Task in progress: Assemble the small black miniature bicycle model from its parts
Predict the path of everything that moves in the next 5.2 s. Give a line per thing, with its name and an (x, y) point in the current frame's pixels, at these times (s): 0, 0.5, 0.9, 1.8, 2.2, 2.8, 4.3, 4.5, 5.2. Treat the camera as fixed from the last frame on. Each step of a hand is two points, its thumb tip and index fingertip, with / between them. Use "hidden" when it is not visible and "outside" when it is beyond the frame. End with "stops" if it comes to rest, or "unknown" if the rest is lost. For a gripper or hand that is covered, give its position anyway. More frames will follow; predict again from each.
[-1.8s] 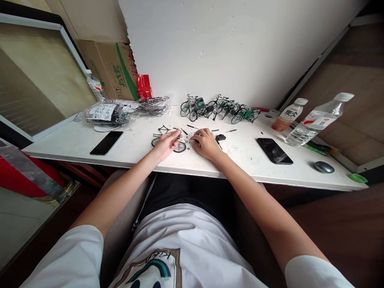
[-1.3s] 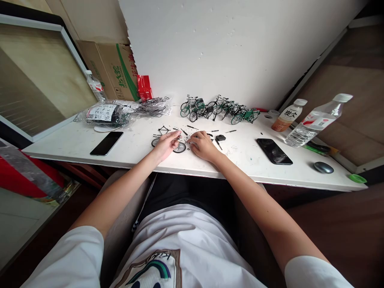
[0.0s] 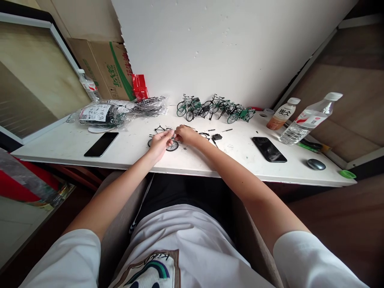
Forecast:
small silver and black bicycle part: (172, 134) (176, 134) (177, 136) stops
left hand: (176, 131)/(174, 133) (179, 136)/(175, 135) (181, 138)/(177, 137) stops
right hand: (178, 137)/(176, 140) (181, 130)/(181, 131) (179, 134)/(180, 135) stops

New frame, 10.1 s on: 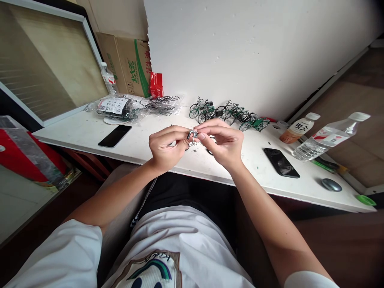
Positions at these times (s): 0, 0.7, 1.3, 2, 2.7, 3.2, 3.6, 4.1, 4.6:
small thin screwdriver: (240, 138) (240, 138) (240, 138) (240, 138) (240, 138) (240, 138) (240, 139) (239, 131) (218, 134)
right hand: (199, 136)/(196, 134) (202, 135)/(199, 133) (201, 136)/(200, 132) (201, 137)/(199, 134) (199, 135)/(198, 134) (235, 129)/(232, 128) (241, 142)/(238, 139) (233, 129)/(235, 131) (210, 127)/(208, 128)

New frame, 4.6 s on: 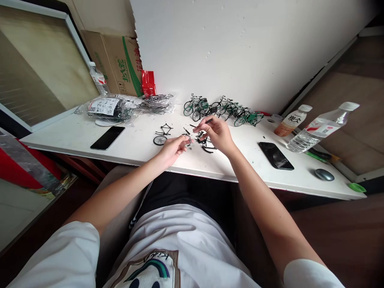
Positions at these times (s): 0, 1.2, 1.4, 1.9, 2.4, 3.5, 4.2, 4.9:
small thin screwdriver: (200, 130) (195, 135) (195, 137) (201, 131) (198, 135) stops
right hand: (203, 124)/(202, 125) (192, 134)/(195, 136) (191, 137)/(196, 137) (193, 132)/(192, 121) (193, 131)/(198, 130) (195, 129)/(193, 124) (195, 129)/(195, 126) (195, 130)/(198, 125)

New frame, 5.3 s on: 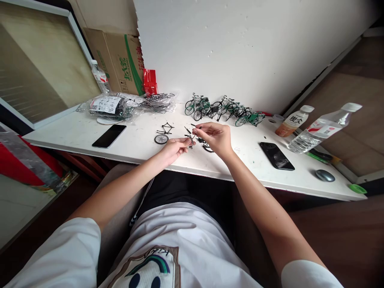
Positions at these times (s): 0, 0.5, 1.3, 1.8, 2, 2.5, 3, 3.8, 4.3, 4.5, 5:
left hand: (192, 141)/(192, 141) (195, 141)/(195, 142) (196, 144)/(196, 143) (196, 148)/(196, 144) (196, 148)/(196, 145) (196, 147)/(196, 144) (195, 147)/(196, 144) (195, 147)/(196, 144) (195, 147)/(195, 144) (195, 147)/(196, 144) (192, 142)/(194, 140)
right hand: (194, 131)/(195, 128) (204, 120)/(204, 122) (193, 135)/(196, 137) (192, 136)/(197, 139) (192, 136)/(196, 138) (192, 135)/(195, 138) (194, 133)/(196, 138) (193, 134)/(196, 142) (193, 134)/(198, 142) (192, 134)/(199, 142) (194, 130)/(198, 138)

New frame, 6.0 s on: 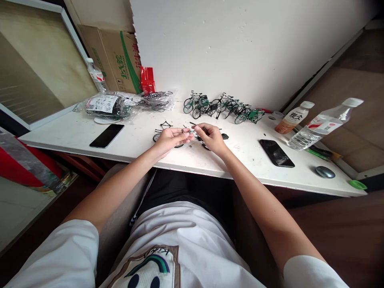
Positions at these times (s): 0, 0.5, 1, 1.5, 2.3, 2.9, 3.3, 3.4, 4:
left hand: (192, 134)/(190, 130) (193, 137)/(189, 138) (193, 137)/(190, 138) (194, 138)/(191, 140) (191, 131)/(188, 136) (191, 136)/(188, 130) (189, 131)/(185, 131) (189, 132)/(184, 131) (191, 137)/(188, 135)
right hand: (195, 127)/(193, 132) (194, 128)/(193, 134) (194, 129)/(193, 133) (194, 129)/(193, 134) (196, 126)/(193, 135) (195, 126)/(196, 138) (205, 119)/(195, 133) (205, 119)/(198, 130) (205, 120)/(202, 120)

